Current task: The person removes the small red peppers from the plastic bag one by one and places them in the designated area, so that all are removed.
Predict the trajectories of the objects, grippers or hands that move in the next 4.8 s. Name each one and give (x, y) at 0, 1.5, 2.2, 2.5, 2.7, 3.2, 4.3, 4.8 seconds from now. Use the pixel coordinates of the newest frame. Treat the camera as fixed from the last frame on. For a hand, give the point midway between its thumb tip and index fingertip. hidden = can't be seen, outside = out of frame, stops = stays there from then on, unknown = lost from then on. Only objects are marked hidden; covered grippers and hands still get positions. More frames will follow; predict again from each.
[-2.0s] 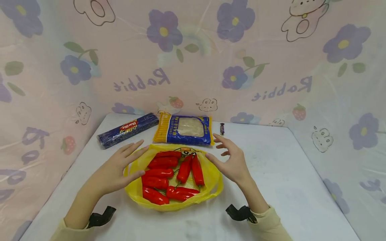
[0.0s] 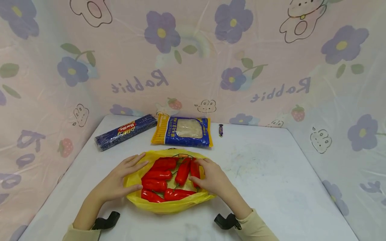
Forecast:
small red pepper: (195, 171) (196, 171) (192, 169) (185, 169) (182, 167) (189, 149) (232, 153) (240, 155)
right hand: (192, 171) (196, 176) (193, 173) (186, 175) (185, 173) (195, 156) (239, 155) (247, 144)

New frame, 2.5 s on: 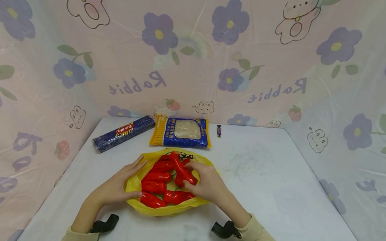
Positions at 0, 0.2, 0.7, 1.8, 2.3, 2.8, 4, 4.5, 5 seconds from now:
small red pepper: (183, 170) (180, 167) (188, 150) (230, 153) (238, 155) (240, 157) (237, 142) stops
right hand: (185, 176) (183, 174) (193, 157) (237, 155) (245, 145) (245, 153) (243, 141) (243, 142) (246, 142)

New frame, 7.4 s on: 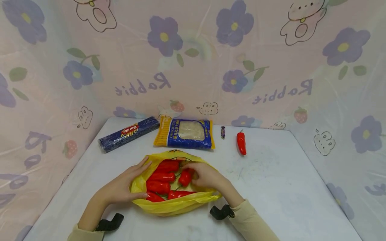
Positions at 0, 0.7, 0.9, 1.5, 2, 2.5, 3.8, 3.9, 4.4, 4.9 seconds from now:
small red pepper: (186, 176) (187, 176) (186, 174) (184, 173) (196, 159) (214, 141) (249, 140) (252, 141) (256, 146) (257, 148)
right hand: (188, 177) (189, 176) (187, 176) (183, 177) (195, 163) (216, 145) (252, 132) (257, 133) (261, 138) (261, 142)

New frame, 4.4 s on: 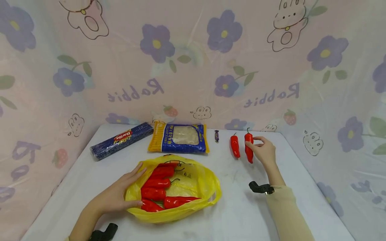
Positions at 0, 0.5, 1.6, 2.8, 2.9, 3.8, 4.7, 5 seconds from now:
right hand: (253, 140) (254, 143) (256, 144) (218, 144) (211, 147) (179, 194) (188, 205) (190, 205)

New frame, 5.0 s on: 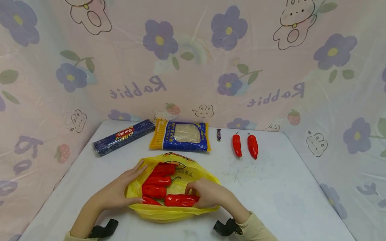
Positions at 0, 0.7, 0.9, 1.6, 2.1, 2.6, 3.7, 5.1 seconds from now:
small red pepper: (182, 200) (183, 190) (185, 187) (194, 169) (205, 149) (245, 134) (271, 147) (270, 146)
right hand: (190, 204) (190, 190) (190, 187) (202, 169) (215, 152) (253, 138) (279, 151) (279, 148)

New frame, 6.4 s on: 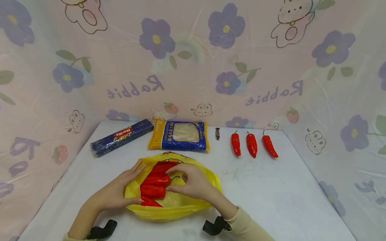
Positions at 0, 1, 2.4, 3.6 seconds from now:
small red pepper: (150, 202) (153, 208) (155, 202) (174, 184)
right hand: (168, 183) (159, 214) (162, 206) (179, 176)

